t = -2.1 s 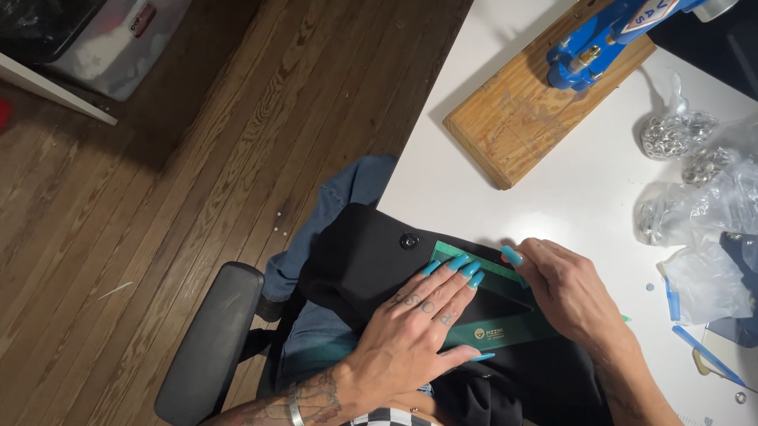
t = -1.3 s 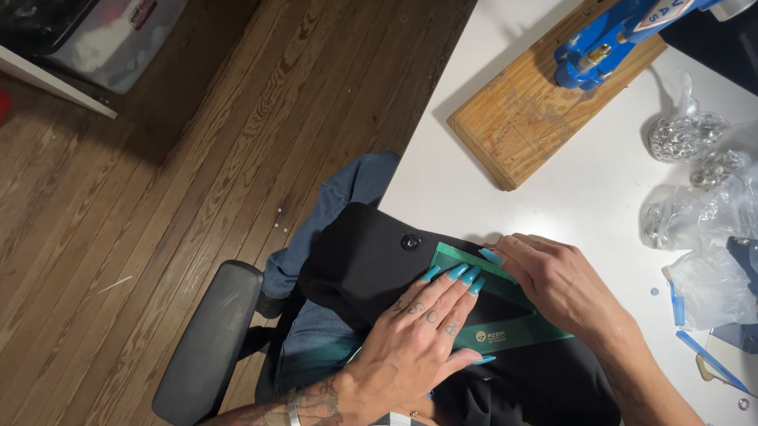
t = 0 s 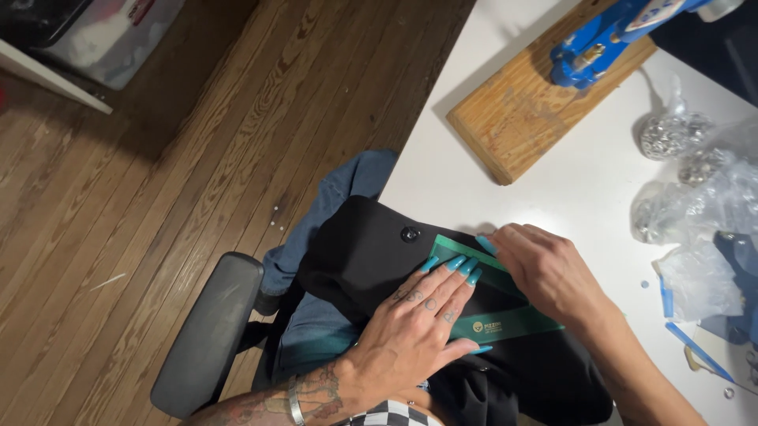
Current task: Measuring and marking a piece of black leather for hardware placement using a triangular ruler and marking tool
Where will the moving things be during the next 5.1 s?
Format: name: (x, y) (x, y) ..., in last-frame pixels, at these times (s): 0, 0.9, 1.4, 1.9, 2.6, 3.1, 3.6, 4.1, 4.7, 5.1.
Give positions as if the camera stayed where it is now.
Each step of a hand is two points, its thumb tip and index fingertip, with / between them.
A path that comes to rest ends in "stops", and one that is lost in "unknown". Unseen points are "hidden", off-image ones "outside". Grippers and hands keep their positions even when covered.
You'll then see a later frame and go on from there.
green triangular ruler: (503, 301) (499, 299) (500, 304) (496, 300) (496, 303) (490, 303) (494, 313) (491, 308) (491, 310) (488, 314)
black leather piece: (416, 277) (413, 277) (413, 280) (411, 281) (411, 283) (408, 285) (407, 292) stops
right hand: (497, 246)/(504, 253) (481, 247)/(480, 238) (482, 239)/(493, 252) (471, 243)/(462, 229) (470, 242)/(465, 229) (478, 246)/(462, 242) (461, 236)/(494, 247) (453, 236)/(468, 244) (454, 236)/(465, 241) (451, 232)/(459, 235)

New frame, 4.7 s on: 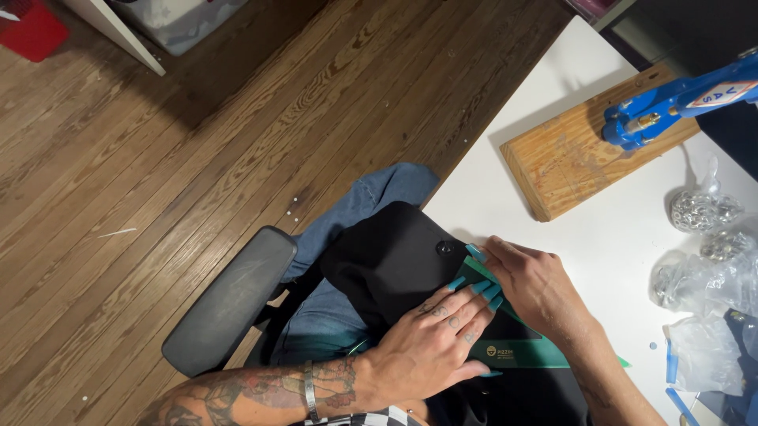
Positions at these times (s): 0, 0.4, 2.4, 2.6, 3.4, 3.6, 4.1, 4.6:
green triangular ruler: (518, 330) (514, 334) hidden hidden (691, 383) stops
black leather piece: (436, 297) (433, 300) (542, 320) (546, 315) (545, 324) (559, 328) (560, 329) (528, 321)
small red marking chalk: hidden hidden hidden hidden hidden outside (623, 389) hidden
left hand: (487, 373)/(490, 307) (486, 373)/(488, 307) (511, 349)/(516, 326) (516, 346)/(523, 335) (548, 364)/(555, 324) (567, 385)/(577, 346) (552, 372)/(567, 341) (554, 370)/(569, 341)

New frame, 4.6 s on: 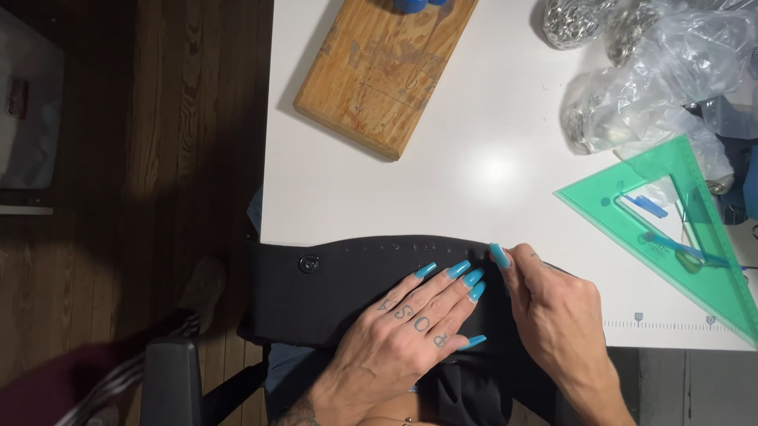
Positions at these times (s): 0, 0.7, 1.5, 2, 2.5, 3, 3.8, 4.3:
black leather piece: (422, 298) (415, 294) (417, 299) (417, 301) (430, 302) (439, 296) (428, 287) (425, 292)
small red marking chalk: hidden hidden hidden hidden (598, 296) (591, 305) (505, 257) (515, 260)
left hand: (474, 336)/(473, 295) (456, 325)/(470, 291) (458, 332)/(466, 292) (456, 333)/(466, 293) (475, 335)/(483, 311) (482, 343)/(499, 308) (478, 308)/(494, 278) (476, 311)/(490, 280)
right hand: (502, 262)/(518, 282) (492, 257)/(508, 275) (495, 256)/(511, 281) (495, 252)/(506, 270) (618, 291)/(586, 323) (610, 305)/(579, 322) (518, 259)/(522, 279) (525, 259)/(513, 272)

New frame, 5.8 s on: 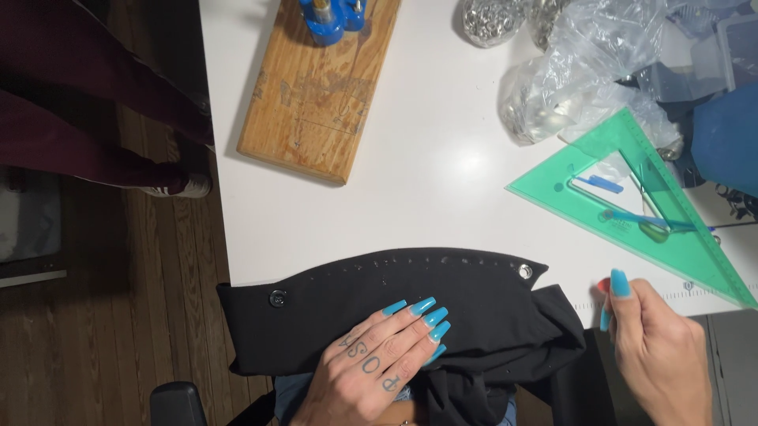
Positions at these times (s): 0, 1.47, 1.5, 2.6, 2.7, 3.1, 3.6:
black leather piece: (400, 314) (390, 310) stops
small red marking chalk: (603, 286) (520, 267) (515, 267) hidden hidden hidden hidden
left hand: (431, 352)/(436, 335) (475, 321)/(485, 289) (475, 320)/(485, 290) (462, 318)/(479, 302) (459, 314)/(476, 297) (468, 321)/(477, 292) (467, 326)/(478, 298)
right hand: (617, 283)/(612, 324) (528, 263)/(520, 292) (525, 264)/(518, 293) (510, 264)/(518, 296) (507, 261)/(508, 282) (504, 261)/(512, 284) (502, 261)/(514, 289)

